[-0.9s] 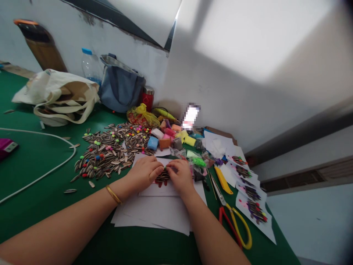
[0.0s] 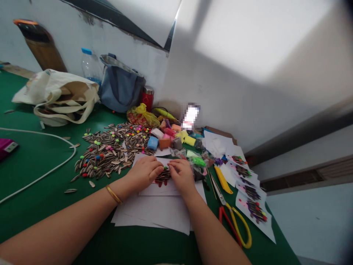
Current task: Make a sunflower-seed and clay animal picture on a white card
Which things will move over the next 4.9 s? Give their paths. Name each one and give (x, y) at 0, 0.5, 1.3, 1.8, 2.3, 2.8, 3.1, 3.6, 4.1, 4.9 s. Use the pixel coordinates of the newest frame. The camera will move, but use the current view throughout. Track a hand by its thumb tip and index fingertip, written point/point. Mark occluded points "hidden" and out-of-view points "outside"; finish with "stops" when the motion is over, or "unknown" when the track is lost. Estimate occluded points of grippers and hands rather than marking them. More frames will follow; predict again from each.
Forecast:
small green clay piece: hidden (159, 163) (166, 168) (165, 169) (166, 170) (167, 169) (160, 165) (151, 158) (149, 155) (152, 157)
left hand: (163, 167)/(164, 169) (161, 166)/(160, 155) (168, 174)/(165, 181) (168, 175)/(165, 181) (165, 168)/(165, 169) (163, 165)/(165, 168) (157, 162)/(161, 161) (131, 149)/(157, 152) (129, 147)/(156, 150) (129, 146)/(156, 149)
right hand: (171, 165)/(167, 164) (172, 171)/(167, 163) (167, 176)/(163, 172) (166, 176)/(163, 177) (175, 173)/(171, 172) (175, 173)/(170, 166) (157, 184)/(150, 185) (133, 213)/(134, 181) (138, 210)/(136, 185) (140, 207)/(141, 175)

